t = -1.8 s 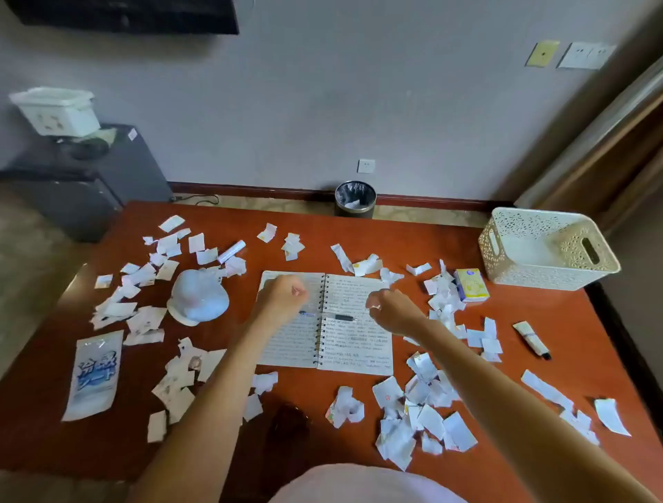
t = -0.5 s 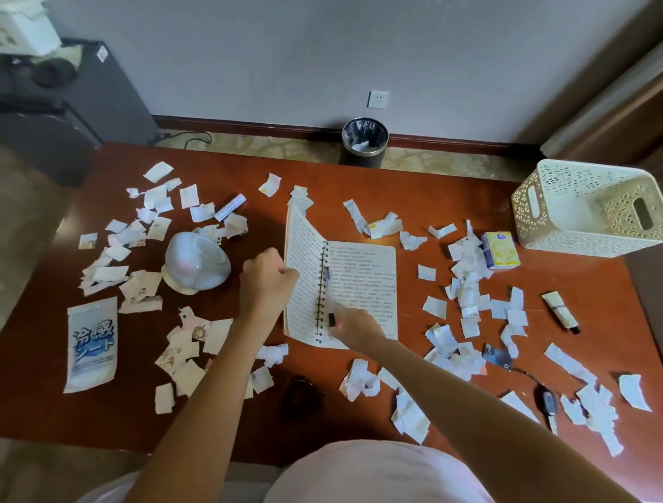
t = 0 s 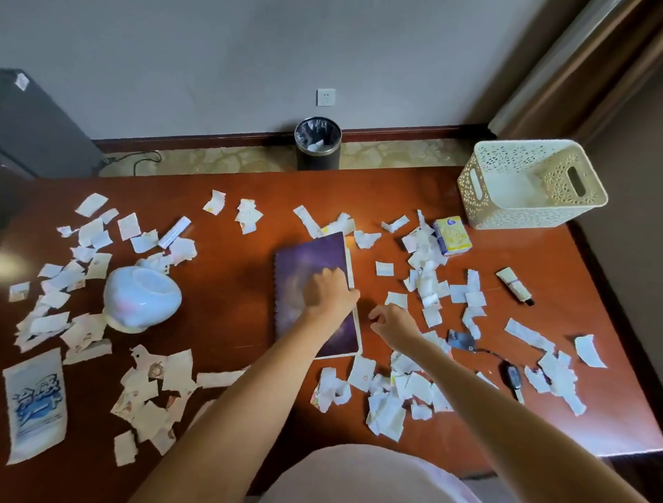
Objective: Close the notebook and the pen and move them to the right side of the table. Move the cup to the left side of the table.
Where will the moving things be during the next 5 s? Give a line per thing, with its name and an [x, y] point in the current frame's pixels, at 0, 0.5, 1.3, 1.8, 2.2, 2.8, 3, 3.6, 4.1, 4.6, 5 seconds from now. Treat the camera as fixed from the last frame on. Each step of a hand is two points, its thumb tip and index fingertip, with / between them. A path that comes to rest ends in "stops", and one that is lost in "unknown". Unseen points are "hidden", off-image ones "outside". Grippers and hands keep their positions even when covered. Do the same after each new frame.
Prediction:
purple spiral notebook: [314, 296] [323, 299] [332, 289] [542, 307] [612, 293] [582, 277] [581, 280] [598, 285] [624, 299] hidden hidden
left hand: [350, 282]/[335, 277] [316, 295]/[303, 276] [317, 290]/[308, 278] [504, 309]/[496, 292] [555, 305]/[554, 292] [534, 294]/[511, 277] [535, 298]/[511, 280] [545, 295]/[531, 284] [422, 294]/[409, 284] [129, 335]/[114, 328] [131, 302]/[135, 300]
right hand: [371, 316]/[367, 312] [356, 319]/[362, 320] [372, 301]/[369, 293] [558, 319]/[563, 312] [625, 305]/[617, 292] [595, 295]/[590, 286] [598, 296]/[590, 286] [604, 300]/[599, 285] [471, 297]/[457, 291] [188, 328]/[177, 298] [154, 297]/[134, 269]

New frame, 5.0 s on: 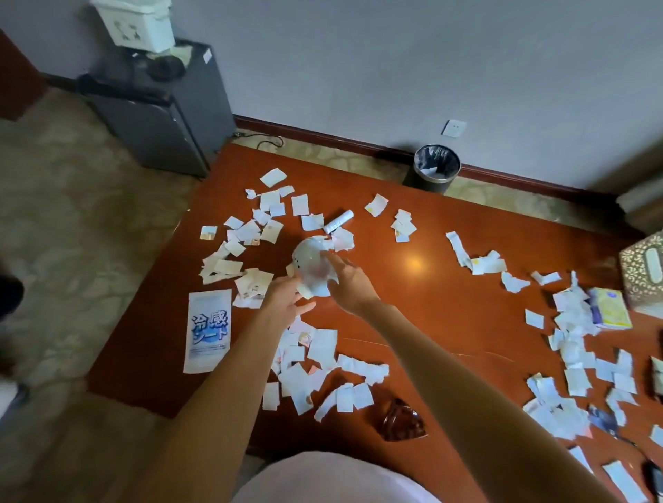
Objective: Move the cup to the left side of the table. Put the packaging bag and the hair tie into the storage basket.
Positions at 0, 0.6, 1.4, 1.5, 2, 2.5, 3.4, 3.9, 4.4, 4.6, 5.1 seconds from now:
pale blue ceramic mug: [314, 265] [351, 287] [294, 278] [271, 273] [167, 257] [183, 241] [193, 241] [185, 240] stops
white and blue packaging bag: [208, 330] [208, 330] [208, 330] [208, 330] [208, 330] [208, 330] [208, 330] [212, 324] [263, 323] [314, 344] [376, 376]
brown triangular hair clip: [401, 421] [401, 421] [401, 421] [401, 421] [401, 421] [401, 421] [401, 421] [401, 421] [401, 421] [401, 421] [411, 409]
left hand: [307, 275]/[301, 272] [346, 277]/[342, 274] [281, 260]/[280, 256] [256, 257]/[264, 253] [144, 242]/[151, 236] [165, 234]/[164, 218] [173, 224]/[156, 217] [200, 307]/[196, 302] [272, 305]/[273, 298] [320, 327]/[319, 321] [369, 353]/[368, 352]
right hand: [332, 277]/[320, 247] [383, 263]/[381, 250] [328, 270]/[320, 269] [305, 268]/[298, 267] [192, 256]/[192, 258] [206, 240]/[213, 235] [235, 249]/[235, 235] [232, 322]/[237, 313] [349, 344]/[350, 331] [381, 382]/[393, 363] [429, 407]/[430, 394]

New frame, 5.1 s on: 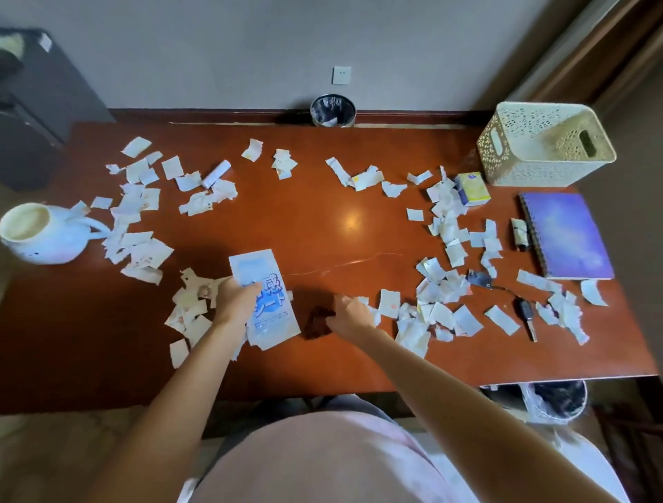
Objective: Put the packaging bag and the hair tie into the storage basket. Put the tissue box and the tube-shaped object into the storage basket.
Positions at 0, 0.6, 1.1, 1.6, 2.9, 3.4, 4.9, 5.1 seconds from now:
white and blue packaging bag: [265, 298] [393, 204] [572, 133] [556, 121] [533, 162] stops
brown triangular hair clip: [319, 323] [448, 218] [597, 146] [590, 129] [516, 142] [504, 139] [498, 141] [498, 141]
left hand: [257, 280]/[257, 281] [378, 189]/[373, 179] [542, 123]/[551, 119] [539, 107]/[541, 111] [510, 145]/[504, 149] [507, 151]/[503, 147] [481, 181]/[471, 187] [478, 190]/[465, 195]
right hand: [334, 316]/[336, 306] [453, 219]/[452, 222] [596, 148]/[597, 148] [603, 126]/[591, 130] [513, 145]/[512, 148] [515, 148]/[506, 148] [510, 205]/[491, 201] [529, 207]/[523, 209]

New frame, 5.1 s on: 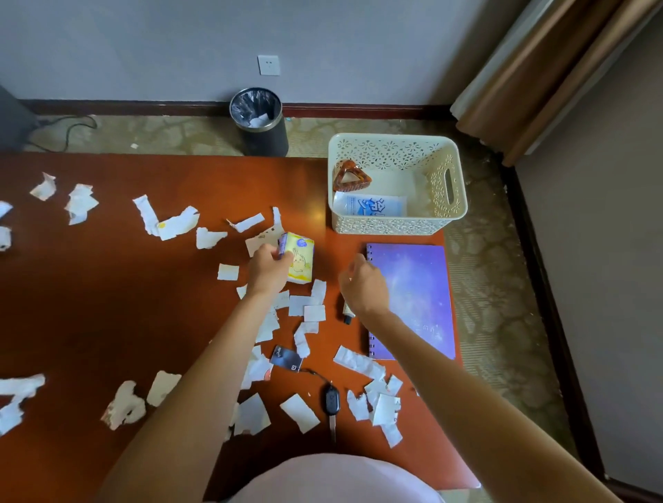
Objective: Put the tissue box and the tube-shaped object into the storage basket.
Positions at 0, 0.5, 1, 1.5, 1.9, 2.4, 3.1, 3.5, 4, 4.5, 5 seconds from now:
brown triangular hair clip: [350, 176] [350, 176] [355, 178] [360, 179] [364, 181] [356, 175] [351, 179] stops
yellow tissue pack: [296, 257] [273, 279] [359, 191] [398, 189] [389, 185] [381, 183] [392, 183] stops
cream tube with black cap: [348, 311] [333, 300] [406, 199] [432, 182] [414, 187] [406, 178] [407, 220] [408, 217] hidden hidden hidden
left hand: [287, 251]/[280, 253] [259, 282]/[250, 278] [344, 184]/[340, 174] [380, 170]/[387, 179] [356, 179]/[359, 171] [352, 183]/[356, 172] [378, 202]/[381, 203] [378, 196]/[380, 198] [371, 184]/[376, 190] [280, 352]/[284, 344] [280, 398]/[277, 375]
right hand: [351, 273]/[352, 272] [344, 316]/[341, 297] [396, 200]/[397, 193] [410, 190]/[418, 186] [408, 185]/[409, 183] [401, 184]/[401, 177] [402, 214]/[415, 215] [407, 209]/[416, 214] [426, 202]/[421, 205] [336, 360]/[334, 358] [320, 378]/[319, 375]

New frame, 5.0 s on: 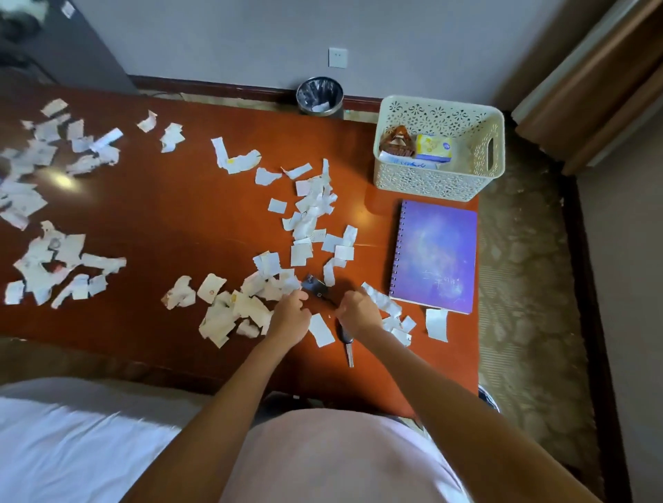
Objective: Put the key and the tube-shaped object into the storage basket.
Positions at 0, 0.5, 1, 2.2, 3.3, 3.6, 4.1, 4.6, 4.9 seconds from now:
black key with tag: [345, 334] [286, 267] [97, 214] [36, 152] [399, 127] [439, 124] [430, 165] [424, 170] [431, 178]
small white tube: [107, 139] [107, 139] [107, 139] [106, 141] [447, 132] [478, 127] [461, 183] stops
left hand: [305, 306]/[305, 291] [303, 290]/[271, 259] [121, 221]/[127, 229] [47, 145]/[44, 151] [402, 133]/[410, 128] [443, 128]/[443, 117] [428, 161]/[423, 158] [424, 168]/[417, 164] [432, 172]/[419, 169]
right hand: [342, 300]/[341, 301] [284, 257]/[280, 262] [92, 196]/[83, 198] [107, 146]/[114, 132] [441, 129]/[445, 136] [478, 136]/[477, 116] [463, 164]/[456, 161] [469, 154]/[459, 158] [467, 156]/[457, 158]

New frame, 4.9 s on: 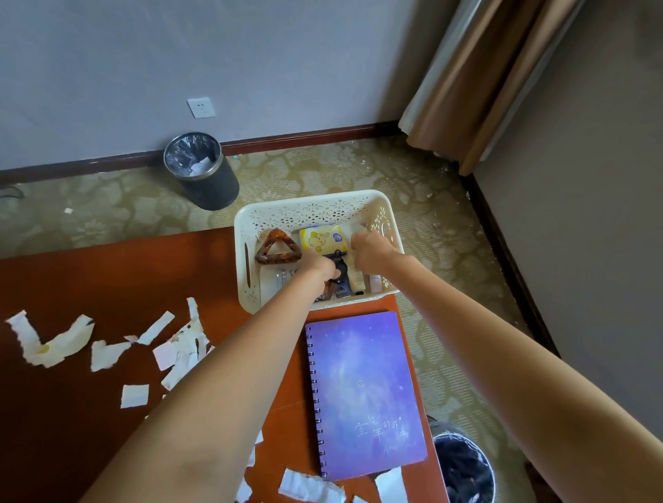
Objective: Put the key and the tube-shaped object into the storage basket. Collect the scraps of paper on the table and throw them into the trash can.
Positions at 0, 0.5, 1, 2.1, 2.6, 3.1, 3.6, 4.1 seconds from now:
black key with tag: [338, 273] [341, 266] [343, 266] [337, 299] hidden hidden hidden hidden
left hand: [335, 273]/[321, 265] [340, 268]/[323, 263] [326, 265]/[332, 264] outside/[215, 463] outside outside outside outside
right hand: [368, 251]/[359, 249] [370, 253]/[362, 249] [364, 252]/[355, 251] outside/[360, 472] outside outside/[344, 491] outside outside

